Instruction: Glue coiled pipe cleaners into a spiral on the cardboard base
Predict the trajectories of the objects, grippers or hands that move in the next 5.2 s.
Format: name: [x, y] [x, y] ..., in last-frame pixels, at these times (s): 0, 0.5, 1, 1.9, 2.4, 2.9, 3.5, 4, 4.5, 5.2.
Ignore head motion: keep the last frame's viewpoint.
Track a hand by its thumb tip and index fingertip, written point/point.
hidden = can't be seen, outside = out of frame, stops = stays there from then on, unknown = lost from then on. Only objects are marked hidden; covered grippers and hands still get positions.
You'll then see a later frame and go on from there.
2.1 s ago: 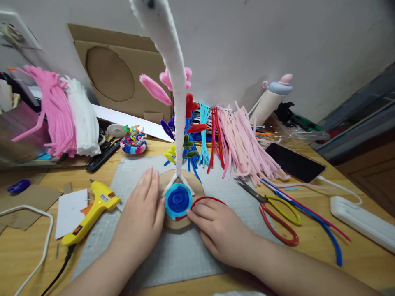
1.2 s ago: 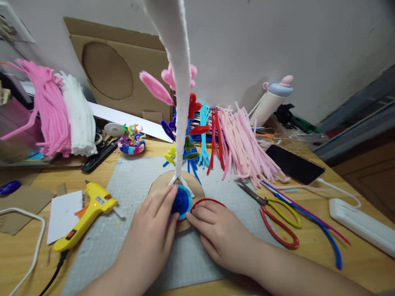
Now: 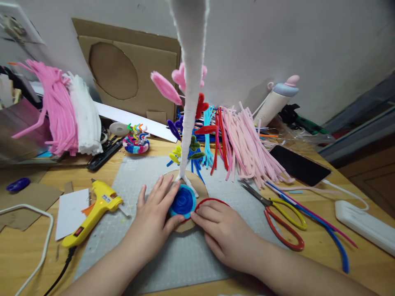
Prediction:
yellow hot glue gun: [99, 206] [99, 206] [99, 206] [99, 206] [99, 206] [117, 207] [142, 210] [190, 215] [238, 209] [232, 201]
long red pipe cleaner with magenta end: [216, 200] [218, 200] [217, 200] [217, 201] [228, 210] [230, 212] [232, 214] [249, 263] stops
left hand: [178, 210]/[181, 183] [197, 227]/[193, 198] [197, 223]/[193, 192] [203, 233]/[196, 194] [103, 215]/[90, 204] unknown
right hand: [205, 230]/[188, 220] [204, 231]/[191, 224] [204, 231]/[191, 226] [204, 233]/[189, 223] [208, 239]/[189, 217] [214, 243]/[190, 219] [206, 245]/[190, 218] [208, 242]/[192, 220] [234, 216]/[210, 211] [224, 208]/[225, 220]

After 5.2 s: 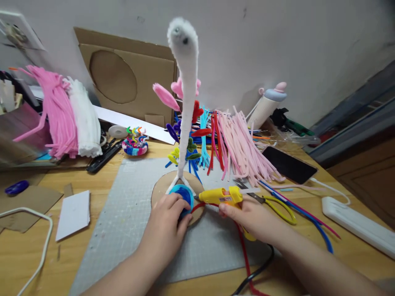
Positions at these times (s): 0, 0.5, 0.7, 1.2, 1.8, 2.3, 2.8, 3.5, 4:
yellow hot glue gun: [227, 197] [224, 201] [224, 202] [225, 210] [226, 209] [223, 207] [221, 207] [220, 204] [215, 200]
right hand: [220, 204]/[221, 216] [216, 207]/[209, 204] [217, 208]/[209, 202] [218, 218]/[210, 213] [221, 215]/[220, 222] [216, 216]/[208, 206] [214, 217]/[207, 211] [212, 213]/[207, 205] [208, 208]/[202, 200]

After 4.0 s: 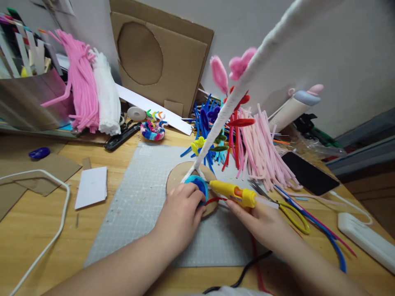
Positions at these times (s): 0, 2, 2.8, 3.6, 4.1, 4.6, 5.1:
yellow hot glue gun: [238, 194] [227, 178] [219, 176] [216, 177] [217, 178] [217, 178] [216, 183]
left hand: [204, 205]/[205, 204] [203, 207]/[205, 204] [199, 209]/[205, 205] [199, 209]/[205, 204] [197, 211]/[206, 204] [198, 213]/[205, 205] [201, 219]/[204, 207]
right hand: [227, 201]/[218, 193] [218, 186]/[211, 181] [210, 184]/[205, 182] [208, 186]/[199, 180] [207, 186]/[200, 181] [207, 186]/[199, 180] [205, 191]/[198, 185]

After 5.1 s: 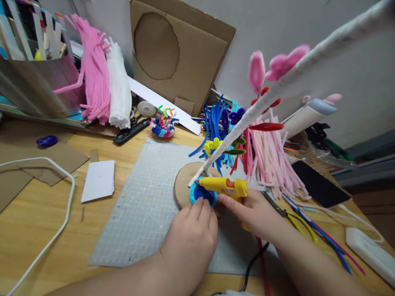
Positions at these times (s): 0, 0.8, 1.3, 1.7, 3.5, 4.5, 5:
yellow hot glue gun: [229, 187] [229, 186] [228, 189] [228, 190] [218, 197] [217, 200] [221, 206]
left hand: [210, 222]/[214, 210] [211, 224]/[215, 211] [213, 224]/[215, 212] [212, 224]/[215, 210] [215, 229]/[215, 213] [215, 232]/[217, 218] [234, 267]/[223, 274]
right hand: [218, 195]/[209, 187] [218, 193]/[211, 184] [217, 198]/[209, 192] [218, 197]/[209, 189] [210, 207]/[204, 200] [209, 212]/[206, 213] [213, 217]/[207, 212]

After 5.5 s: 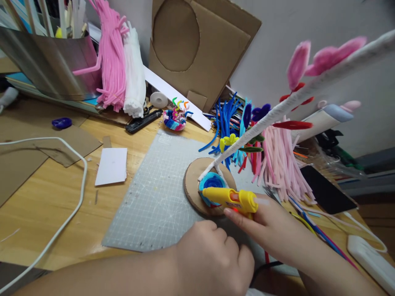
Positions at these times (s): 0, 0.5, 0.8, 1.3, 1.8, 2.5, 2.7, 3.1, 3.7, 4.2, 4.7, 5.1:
yellow hot glue gun: [235, 199] [244, 211] [250, 218] [233, 209] [295, 205] [143, 175] [144, 169] [147, 167] stops
long red pipe cleaner with magenta end: [267, 257] [267, 257] [267, 257] [267, 257] [267, 257] [273, 235] [271, 244] [266, 246] [353, 291] [235, 272] [162, 220] [153, 209]
left hand: [245, 258]/[236, 264] [247, 261]/[238, 263] [248, 261]/[239, 261] outside outside/[229, 267] [132, 190]/[125, 189] [139, 180]/[125, 172] [223, 237]/[233, 225] outside [232, 199]/[244, 220] [182, 165]/[185, 166] [165, 164]/[166, 168]
right hand: [224, 209]/[218, 207] [232, 219]/[227, 221] [238, 229]/[232, 229] [234, 225]/[245, 235] [285, 209]/[255, 218] [268, 248]/[258, 227] [272, 262]/[269, 234] [272, 280]/[262, 249] [345, 225]/[298, 193] outside [245, 185]/[240, 181] [235, 175]/[231, 176]

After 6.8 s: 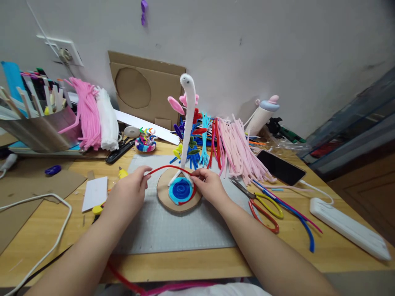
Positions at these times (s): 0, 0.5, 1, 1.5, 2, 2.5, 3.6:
long red pipe cleaner with magenta end: [154, 170] [175, 168] [132, 194] stops
left hand: [147, 176]/[150, 172] [176, 170]/[178, 162] [183, 171]/[183, 172] [183, 170]/[183, 170] [183, 171]/[183, 171] [183, 172]/[182, 172] [179, 174]/[178, 175]
right hand: [193, 177]/[190, 177] [188, 176]/[187, 176] [196, 174]/[192, 170] [200, 199]/[189, 193] [199, 198]/[189, 193] [200, 198]/[196, 201] [201, 182]/[198, 178]

